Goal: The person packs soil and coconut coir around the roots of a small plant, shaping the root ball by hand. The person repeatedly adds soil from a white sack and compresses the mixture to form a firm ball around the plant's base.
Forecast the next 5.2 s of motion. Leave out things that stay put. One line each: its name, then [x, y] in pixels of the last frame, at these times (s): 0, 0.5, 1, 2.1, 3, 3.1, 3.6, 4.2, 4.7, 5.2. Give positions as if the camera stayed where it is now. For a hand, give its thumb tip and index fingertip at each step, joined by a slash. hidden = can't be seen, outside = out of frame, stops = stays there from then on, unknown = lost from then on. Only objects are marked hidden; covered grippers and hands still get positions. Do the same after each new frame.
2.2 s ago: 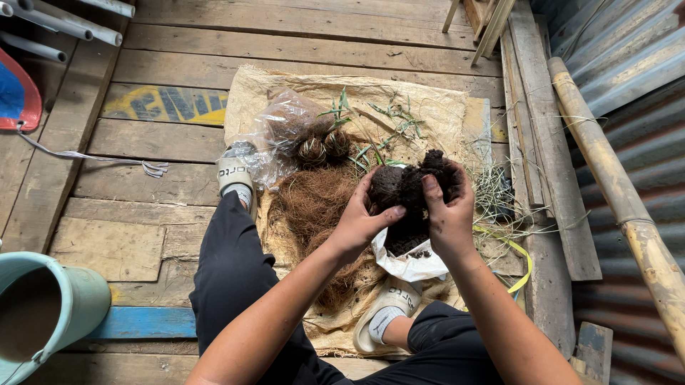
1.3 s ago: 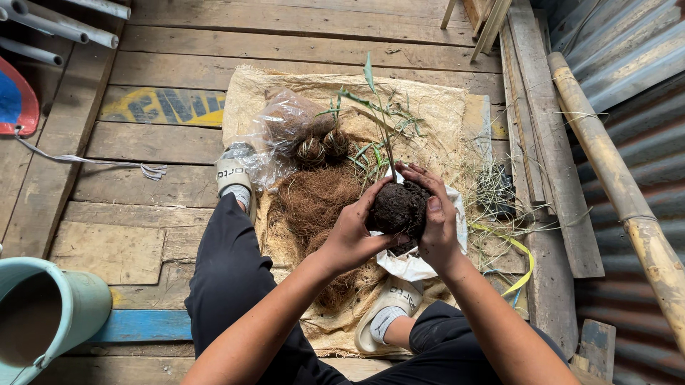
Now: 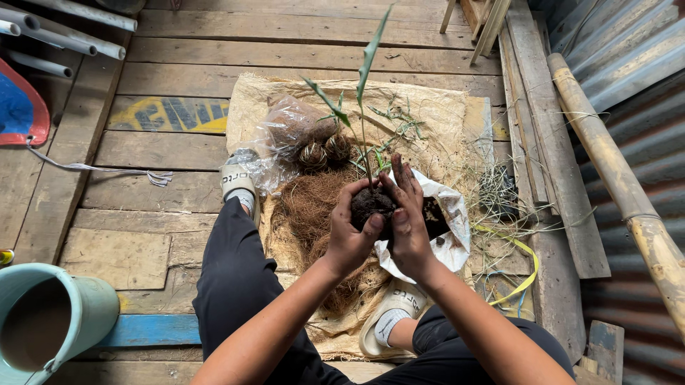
small plant with dark soil root ball: [371, 206] [370, 204] [359, 203] [370, 205] [371, 200] [370, 199] [383, 197] [386, 187] [379, 185] [358, 190]
left hand: [380, 220]/[373, 187] [370, 225]/[370, 180] [353, 192]/[361, 176] [372, 206]/[373, 186] [367, 191]/[375, 186] [346, 195]/[372, 180] [362, 181]/[386, 164] [359, 176]/[385, 163] [337, 160]/[374, 159] [323, 161]/[363, 156]
right hand: [395, 210]/[380, 177] [389, 213]/[378, 177] [398, 202]/[385, 155] [402, 214]/[391, 173] [391, 193]/[387, 168] [393, 195]/[390, 165] [411, 189]/[392, 165] [423, 178]/[401, 148] [413, 211]/[401, 147] [394, 223]/[385, 151]

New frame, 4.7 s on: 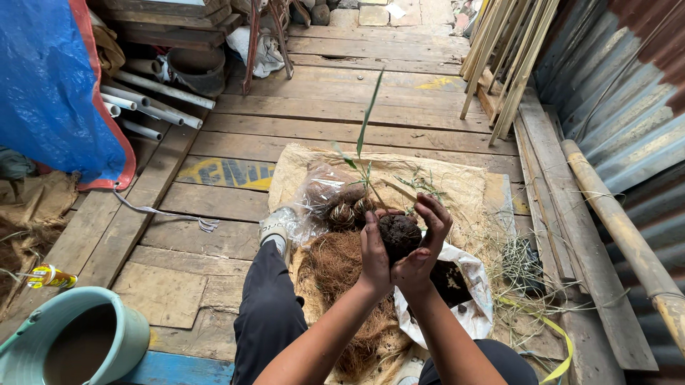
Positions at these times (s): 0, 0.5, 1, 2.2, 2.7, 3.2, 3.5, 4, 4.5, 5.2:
small plant with dark soil root ball: [399, 234] [382, 238] [375, 240] [385, 234] [383, 250] [387, 255] [384, 251] [399, 256] [402, 259] [404, 258]
left hand: [367, 213]/[397, 215] [354, 214]/[388, 213] [320, 218]/[350, 198] [406, 247]/[385, 207] [386, 253]/[370, 209] [363, 249]/[374, 223] [378, 257]/[376, 228] [403, 279]/[387, 230] [399, 279]/[392, 236] [403, 280]/[388, 248]
right hand: [425, 253]/[418, 205] [409, 260]/[404, 206] [405, 233]/[394, 197] [450, 241]/[415, 196] [428, 237]/[377, 216] [398, 242]/[388, 237] [399, 244]/[389, 235] [441, 244]/[406, 226] [447, 257]/[408, 228] [445, 251]/[412, 238]

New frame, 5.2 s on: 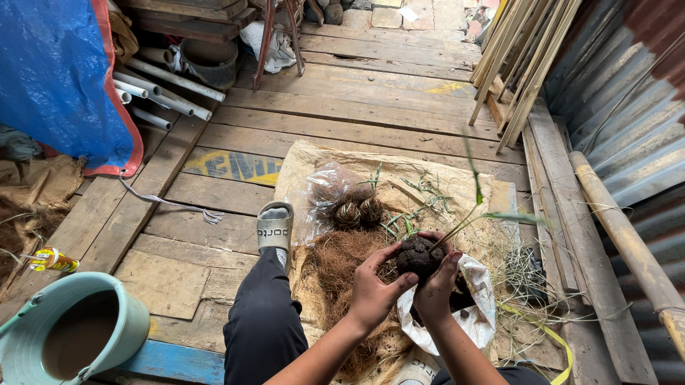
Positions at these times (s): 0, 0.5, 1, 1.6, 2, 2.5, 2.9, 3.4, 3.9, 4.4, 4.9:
small plant with dark soil root ball: [418, 258] [414, 258] [410, 259] [411, 258] [403, 253] [397, 253] [400, 255] [416, 247] [427, 247] [451, 293] [424, 256]
left hand: [419, 279]/[402, 247] [415, 280]/[395, 246] [415, 279]/[392, 250] [414, 278]/[394, 247] [413, 274]/[383, 236] [409, 266]/[390, 234] [408, 266]/[395, 236] [421, 262]/[409, 228] [429, 255]/[412, 220] [455, 301]/[438, 254] [423, 267]/[414, 226]
right hand: [460, 253]/[426, 238] [459, 252]/[420, 237] [455, 251]/[418, 241] [450, 249]/[414, 240] [430, 236]/[405, 231] [418, 234]/[416, 225] [443, 232]/[425, 222] [466, 230]/[443, 216] [481, 228]/[467, 204] [521, 294]/[498, 258] [482, 268]/[477, 228]

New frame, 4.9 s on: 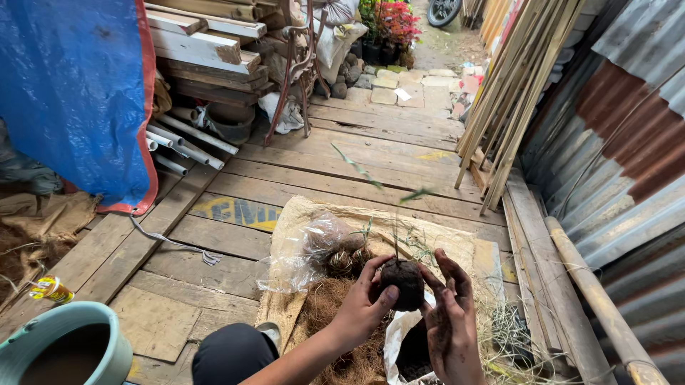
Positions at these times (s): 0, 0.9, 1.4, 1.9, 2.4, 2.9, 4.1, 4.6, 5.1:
small plant with dark soil root ball: [400, 283] [373, 245] [358, 264] [375, 279] [360, 294] [360, 295] [361, 284] [393, 264] [401, 290]
left hand: [398, 290]/[394, 260] [367, 231]/[372, 230] [357, 251]/[358, 249] [359, 264]/[370, 260] [340, 262]/[368, 269] [345, 265]/[373, 283] [342, 262]/[364, 270] [375, 239]/[396, 246] [391, 273]/[398, 274]
right hand: [445, 292]/[443, 262] [429, 255]/[415, 244] [386, 272]/[388, 262] [358, 295]/[389, 267] [346, 306]/[369, 275] [346, 310]/[369, 278] [375, 295]/[376, 270] [406, 284]/[408, 255] [409, 300]/[411, 277]

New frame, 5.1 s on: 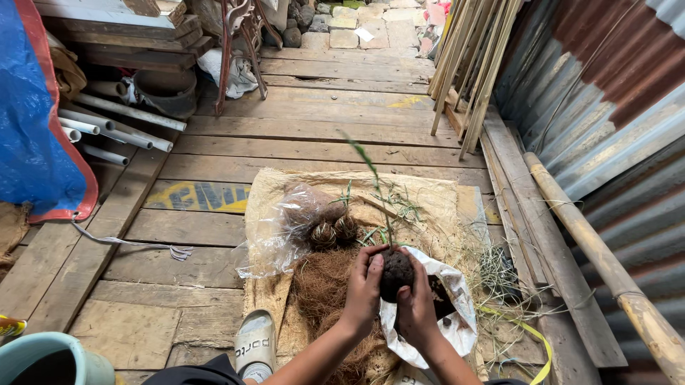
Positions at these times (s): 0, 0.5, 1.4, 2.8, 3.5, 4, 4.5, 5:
small plant with dark soil root ball: [394, 273] [381, 292] [369, 280] [389, 291] [393, 303] [385, 301] [408, 287] [394, 283]
left hand: [380, 257]/[388, 253] [351, 266]/[383, 269] [338, 245]/[372, 250] [399, 284]/[391, 273] [402, 297]/[394, 284] [361, 282]/[375, 249] [371, 288]/[385, 260] [357, 267]/[394, 258]
right hand: [405, 286]/[403, 254] [395, 287]/[386, 271] [397, 300]/[396, 263] [417, 295]/[399, 266] [426, 305]/[423, 266] [407, 311]/[396, 270] [403, 289]/[413, 268] [414, 283]/[413, 254]

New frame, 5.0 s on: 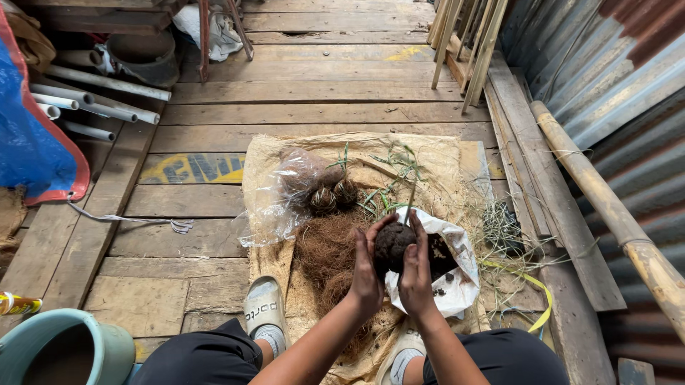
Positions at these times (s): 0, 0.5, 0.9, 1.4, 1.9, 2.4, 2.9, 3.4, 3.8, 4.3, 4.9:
small plant with dark soil root ball: [394, 245] [412, 244] [406, 250] [404, 252] [429, 254] [426, 258] [420, 260] [429, 256] [440, 255] [427, 251] [424, 253]
left hand: [355, 231]/[393, 220] [408, 260]/[395, 218] [406, 258]/[399, 224] [402, 259]/[398, 225] [413, 277]/[416, 226] [428, 290]/[421, 236] [410, 274]/[417, 234] [415, 276]/[416, 227] [437, 293]/[428, 238] [422, 270]/[413, 226] [421, 281]/[407, 232]
right hand: [414, 244]/[412, 214] [411, 252]/[428, 214] [413, 259]/[414, 226] [409, 261]/[413, 233] [454, 245]/[435, 227] [444, 246]/[434, 230] [442, 244]/[422, 233] [460, 242]/[435, 230] [470, 243]/[448, 231] [454, 236]/[424, 232] [451, 238]/[418, 237]

